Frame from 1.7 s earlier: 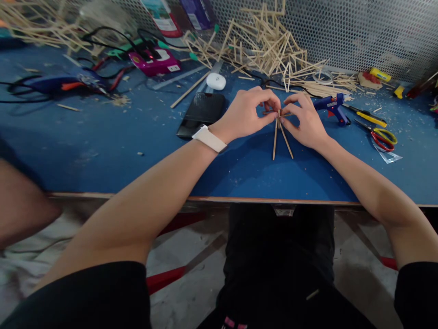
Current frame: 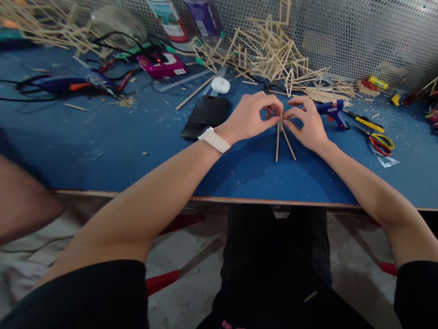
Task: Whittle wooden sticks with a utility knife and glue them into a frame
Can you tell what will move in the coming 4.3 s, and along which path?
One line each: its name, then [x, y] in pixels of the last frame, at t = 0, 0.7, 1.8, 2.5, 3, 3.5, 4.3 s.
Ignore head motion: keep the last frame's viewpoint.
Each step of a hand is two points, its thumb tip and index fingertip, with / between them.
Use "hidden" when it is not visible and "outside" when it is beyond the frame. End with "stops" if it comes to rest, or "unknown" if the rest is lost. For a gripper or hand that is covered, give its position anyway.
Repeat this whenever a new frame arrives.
left hand: [281, 120]/[282, 117] [280, 119]/[282, 116] [284, 123]/[281, 117] [220, 111]/[200, 92] unknown
right hand: [284, 121]/[282, 120] [284, 120]/[284, 123] [285, 120]/[282, 123] [287, 120]/[284, 122] [288, 121]/[282, 118] [289, 121]/[282, 117] [305, 110]/[302, 99]

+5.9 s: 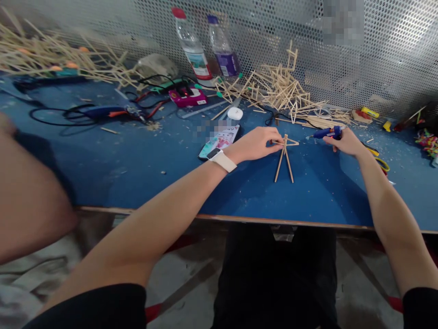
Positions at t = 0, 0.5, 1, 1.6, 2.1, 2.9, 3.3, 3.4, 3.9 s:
small blue hot glue gun: [331, 133] [329, 131] [324, 138] [313, 144] stops
left hand: [283, 146]/[283, 149] [283, 143]/[281, 148] [283, 142]/[277, 148] [284, 143]/[274, 146] stops
right hand: [322, 139]/[329, 143] [317, 134]/[324, 139] [315, 138]/[318, 150] [303, 144]/[312, 157] [302, 144]/[313, 158] stops

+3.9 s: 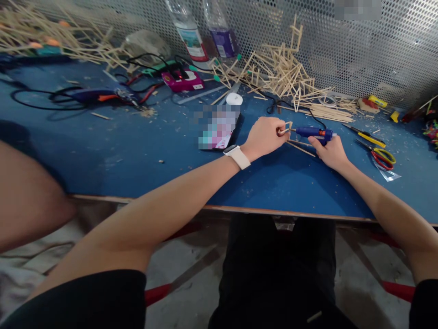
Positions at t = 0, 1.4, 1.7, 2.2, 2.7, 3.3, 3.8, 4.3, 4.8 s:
small blue hot glue gun: [316, 133] [316, 133] [316, 133] [330, 124] [336, 125] stops
right hand: [303, 135]/[316, 148] [303, 135]/[316, 148] [303, 135]/[316, 148] [320, 126]/[323, 139] [326, 130]/[334, 137] [325, 131]/[336, 136] [323, 126]/[323, 122] [297, 133]/[294, 132] [305, 124]/[303, 128]

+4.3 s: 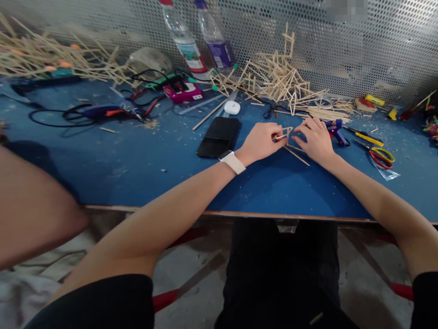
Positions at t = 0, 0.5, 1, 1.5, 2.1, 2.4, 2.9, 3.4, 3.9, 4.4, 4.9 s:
left hand: [283, 141]/[272, 143] [284, 140]/[271, 143] [281, 139]/[270, 142] [281, 139]/[269, 142] [288, 144]/[271, 145] [288, 145]/[276, 147] [289, 145]/[287, 143] [287, 144]/[287, 145] [287, 142]/[287, 144] stops
right hand: [294, 136]/[291, 135] [301, 127]/[299, 131] [315, 106]/[320, 114] [315, 114]/[308, 114] [295, 146]/[286, 137] [295, 145]/[291, 144] [292, 144]/[291, 145] [291, 143]/[291, 145] stops

